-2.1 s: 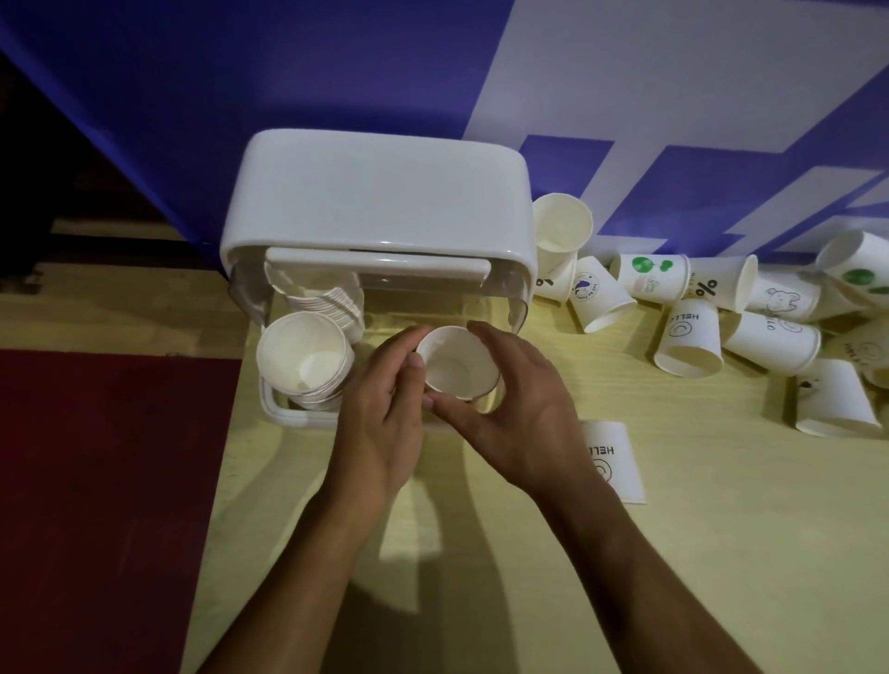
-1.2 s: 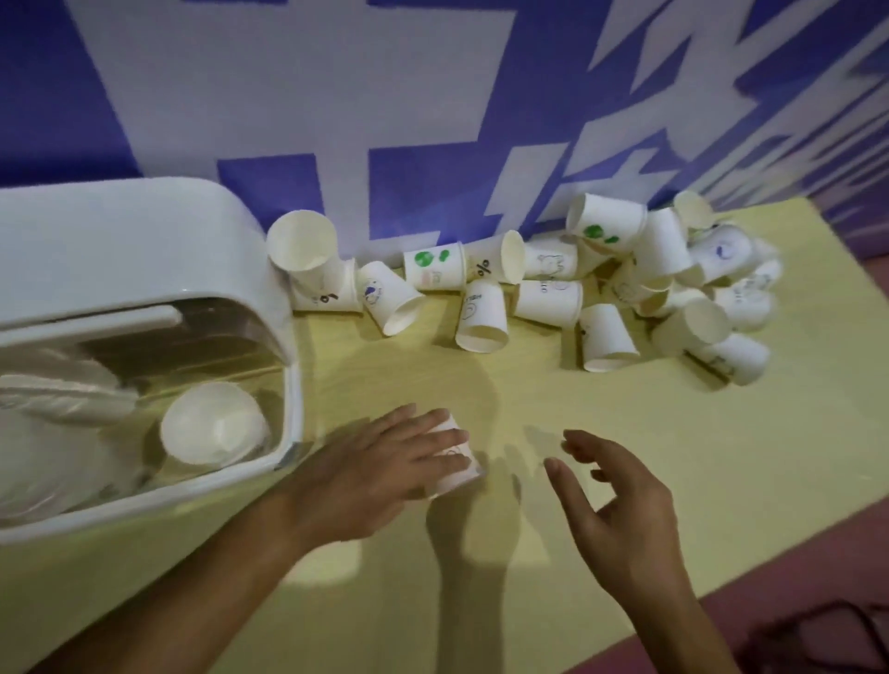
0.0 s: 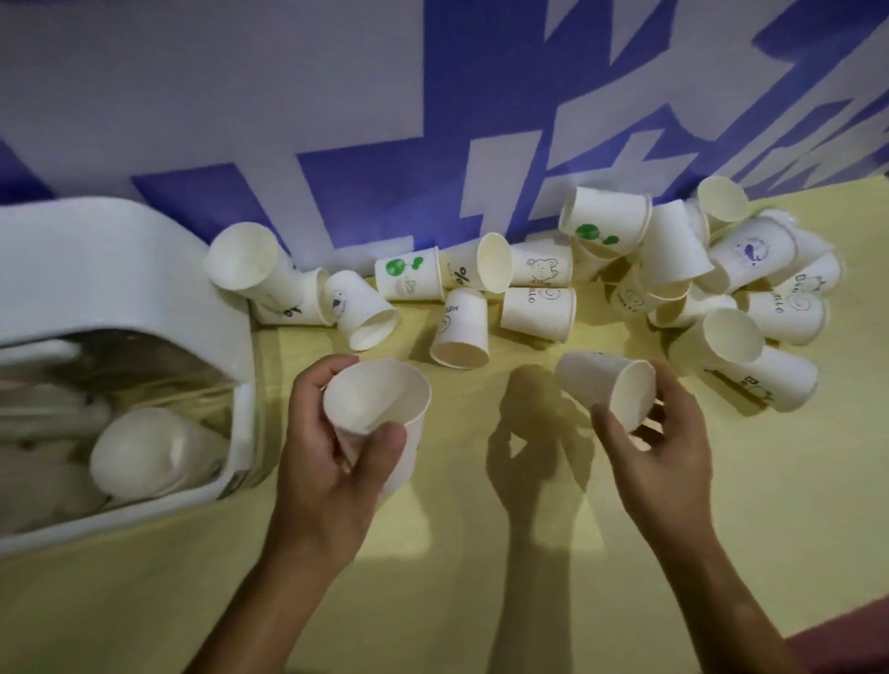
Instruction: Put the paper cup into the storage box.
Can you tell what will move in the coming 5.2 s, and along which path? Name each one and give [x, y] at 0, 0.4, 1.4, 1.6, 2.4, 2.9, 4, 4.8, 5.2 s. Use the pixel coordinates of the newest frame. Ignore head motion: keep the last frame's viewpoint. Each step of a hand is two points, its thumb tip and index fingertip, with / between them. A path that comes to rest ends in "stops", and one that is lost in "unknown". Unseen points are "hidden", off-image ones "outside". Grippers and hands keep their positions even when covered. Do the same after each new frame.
paper cup with HELLO print: [378, 417] [99, 508] [122, 449] [130, 453] hidden hidden hidden hidden hidden
white paper cup with small black print: [608, 386] [387, 444] [217, 496] [213, 491] [72, 448] [134, 451] stops
paper cup with blue whale logo: [253, 264] [253, 264] [253, 264] [253, 264] [253, 264] [253, 264] [272, 256] [277, 412] [60, 551]
paper cup with HELLO print: [461, 329] [461, 329] [461, 329] [461, 329] [461, 329] [461, 329] [461, 329] [442, 366] [305, 480]
left hand: [398, 418]/[353, 358] [141, 559]/[52, 453] [144, 481]/[95, 405] [152, 484]/[106, 409] outside/[25, 406] [80, 462]/[99, 418] [328, 248]/[259, 265] [287, 401]/[256, 359] [56, 568]/[60, 477]
right hand: [594, 408]/[644, 363] [384, 471]/[434, 395] [181, 541]/[262, 442] [178, 534]/[256, 441] [21, 504]/[93, 403] [81, 513]/[150, 403] [487, 419]/[523, 394] [422, 386]/[480, 351] [277, 506]/[335, 409]

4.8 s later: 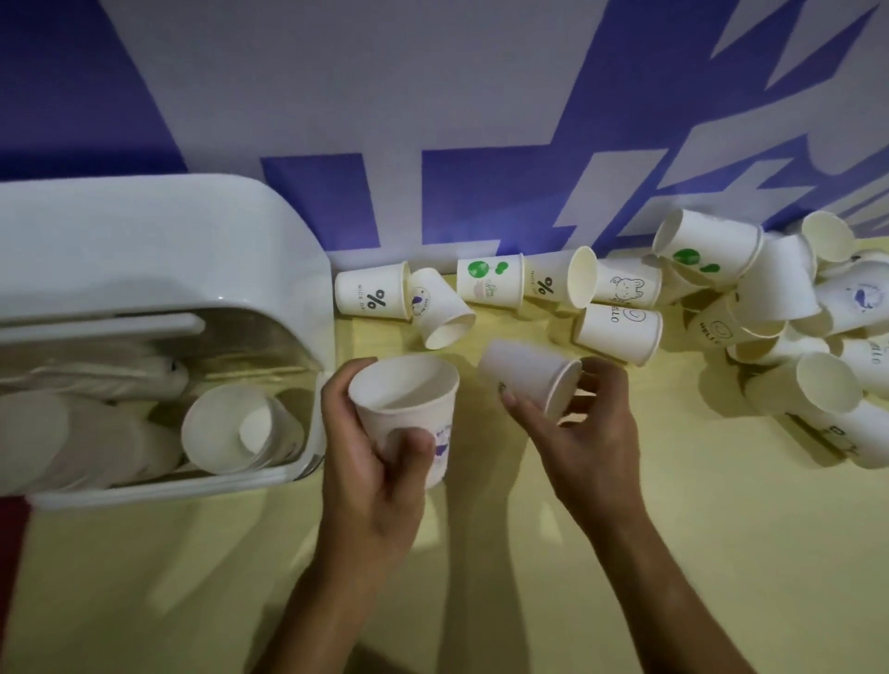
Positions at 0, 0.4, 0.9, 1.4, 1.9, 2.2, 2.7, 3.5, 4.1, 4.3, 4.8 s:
paper cup with blue whale logo: [406, 414] [194, 532] [12, 464] [191, 426] [200, 434] [166, 440] hidden hidden hidden hidden hidden
paper cup with HELLO print: [528, 378] [409, 483] [259, 515] [297, 515] [287, 492] [190, 431] [179, 424] [211, 424] [216, 410] stops
paper cup with blue whale logo: [440, 308] [440, 308] [440, 308] [440, 308] [440, 308] [440, 308] [440, 308] [440, 308] [440, 308] [440, 308] [473, 334]
left hand: [423, 407]/[373, 355] [197, 543]/[194, 452] [80, 500]/[17, 394] [223, 453]/[189, 378] [234, 466]/[196, 389] [117, 453]/[139, 381] [102, 424]/[150, 374] [161, 420]/[174, 377] [437, 330]/[500, 290] [435, 334]/[479, 319] [467, 367]/[495, 306]
right hand: [508, 396]/[567, 367] [394, 508]/[443, 414] [208, 575]/[292, 450] [244, 588]/[328, 453] [234, 552]/[307, 431] [112, 502]/[217, 370] [112, 476]/[197, 379] [156, 476]/[231, 372] [632, 445]/[645, 442] [662, 358]/[619, 402] [635, 296]/[625, 328]

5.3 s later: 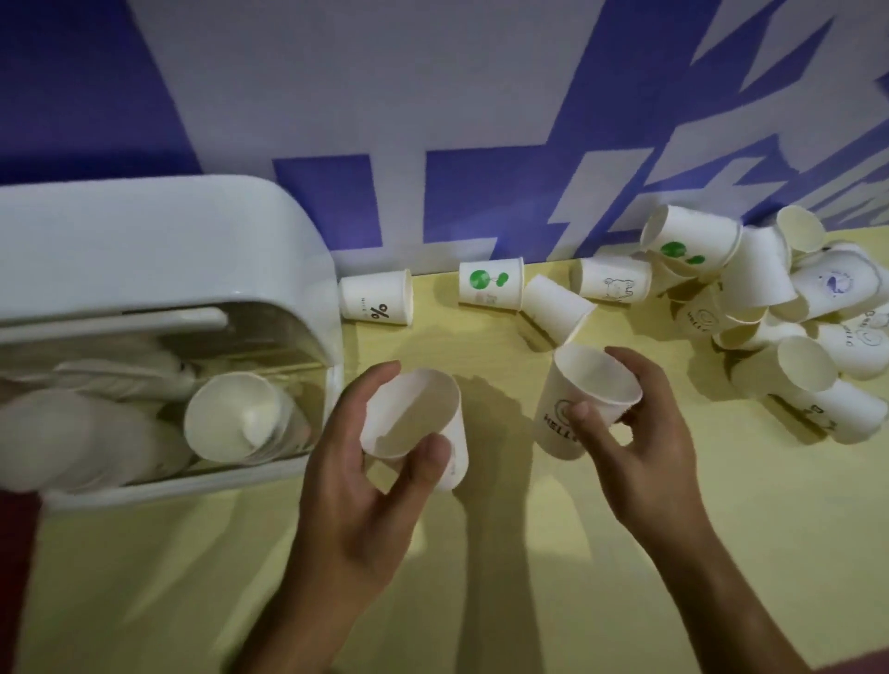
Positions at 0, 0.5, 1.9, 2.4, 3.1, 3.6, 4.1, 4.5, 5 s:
paper cup with blue whale logo: [417, 424] [52, 467] hidden hidden hidden hidden hidden hidden hidden
paper cup with HELLO print: [586, 400] [306, 459] [263, 396] [249, 402] [229, 411] stops
paper cup with percent sign: [556, 308] [556, 308] [556, 308] [556, 308] [556, 308] [579, 322] [530, 303] [427, 340] [257, 399]
paper cup with green print: [492, 282] [492, 282] [492, 282] [492, 282] [492, 282] [492, 282] [495, 292] [498, 300] [446, 398]
left hand: [438, 442]/[398, 362] [155, 497]/[74, 389] [140, 429]/[164, 387] unknown
right hand: [576, 400]/[602, 352] [265, 528]/[323, 422] [151, 485]/[216, 363] unknown

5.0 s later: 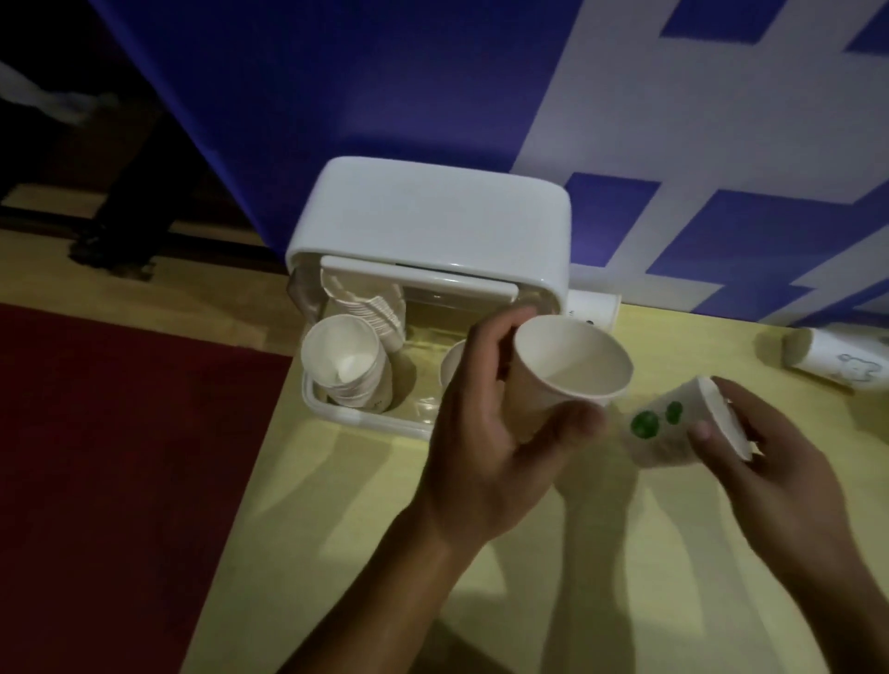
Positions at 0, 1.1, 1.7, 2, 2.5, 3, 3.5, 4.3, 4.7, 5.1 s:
paper cup with percent sign: [567, 370] [481, 343] [482, 376] [478, 378] hidden hidden hidden hidden hidden hidden
paper cup with green print: [683, 424] [560, 415] [575, 408] [581, 387] [485, 366] [475, 375] [476, 374] [490, 326] [487, 310] [493, 308]
stack of nested paper cups: hidden hidden hidden hidden hidden hidden [478, 390] [492, 340] [488, 327] [484, 327]
left hand: [592, 390]/[528, 306] [492, 386]/[436, 292] [492, 409]/[463, 337] [488, 411]/[458, 334] [436, 354]/[462, 317] [443, 371]/[462, 336] [432, 381]/[457, 362] [459, 336]/[479, 338] [451, 311]/[467, 330] [655, 417]/[631, 354]
right hand: [685, 419]/[712, 376] [558, 469]/[608, 380] [568, 459]/[622, 375] [562, 439]/[631, 350] [453, 407]/[519, 331] [446, 411]/[505, 345] [452, 430]/[514, 371] [470, 367]/[511, 341] [459, 353]/[509, 322] [668, 475]/[677, 459]

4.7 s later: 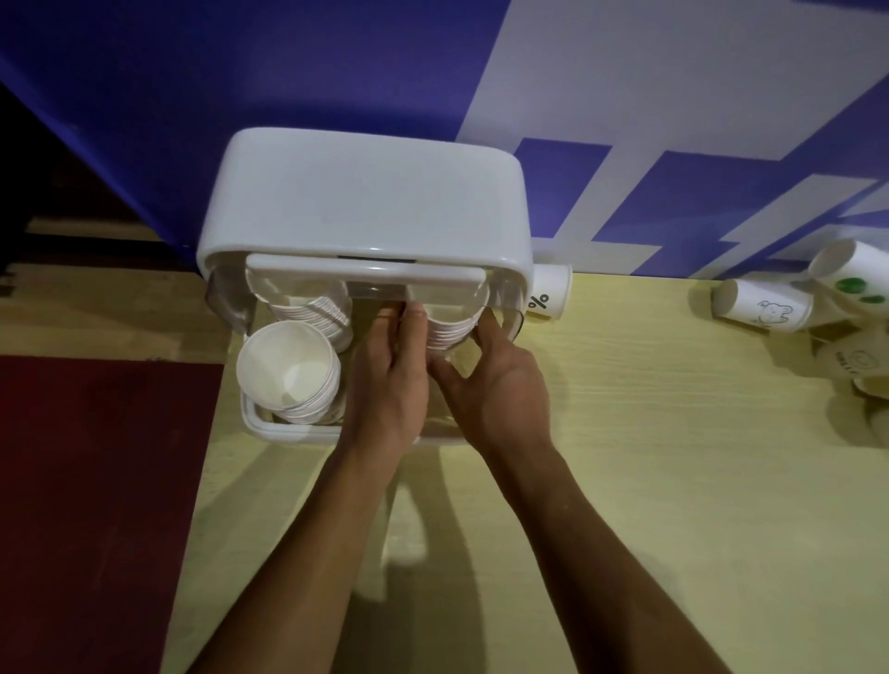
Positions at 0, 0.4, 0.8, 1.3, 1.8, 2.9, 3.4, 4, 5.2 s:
paper cup with percent sign: [550, 290] [550, 290] [526, 278] [718, 323] [720, 372] [444, 389] [434, 394] hidden hidden
white paper cup: hidden outside outside outside outside [589, 447] [540, 401] [435, 389] hidden
left hand: [409, 302]/[427, 320] [639, 392]/[605, 329] [552, 321]/[565, 281] [748, 357]/[715, 285] [757, 412]/[695, 325] [473, 415]/[432, 357] [443, 383]/[404, 340] [392, 370]/[410, 347] [880, 346]/outside
right hand: [422, 346]/[468, 305] [646, 442]/[650, 424] [861, 435]/[861, 428] outside outside [573, 472]/[603, 413] [507, 439]/[555, 368] [405, 419]/[453, 362] outside/[888, 502]

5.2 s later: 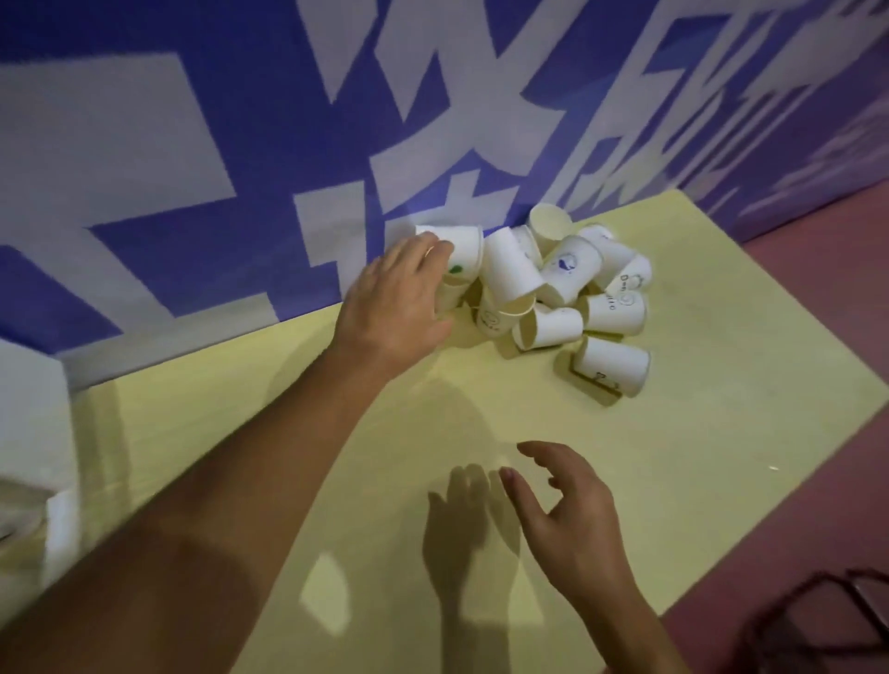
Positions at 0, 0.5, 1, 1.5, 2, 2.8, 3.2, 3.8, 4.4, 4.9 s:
paper cup with green print: [453, 252] [455, 252] [320, 422] outside outside outside hidden hidden hidden hidden
paper cup with black lettering: [611, 366] [611, 366] [604, 361] [212, 509] outside outside outside outside outside hidden
left hand: [449, 315]/[444, 243] [461, 278]/[462, 219] [334, 397]/[305, 372] outside outside outside outside outside outside [545, 400]/[523, 351]
right hand: [506, 470]/[514, 448] [630, 357]/[638, 398] [606, 336]/[621, 370] [173, 579]/[249, 448] outside outside outside outside [125, 636]/[202, 532] [551, 563]/[574, 518]

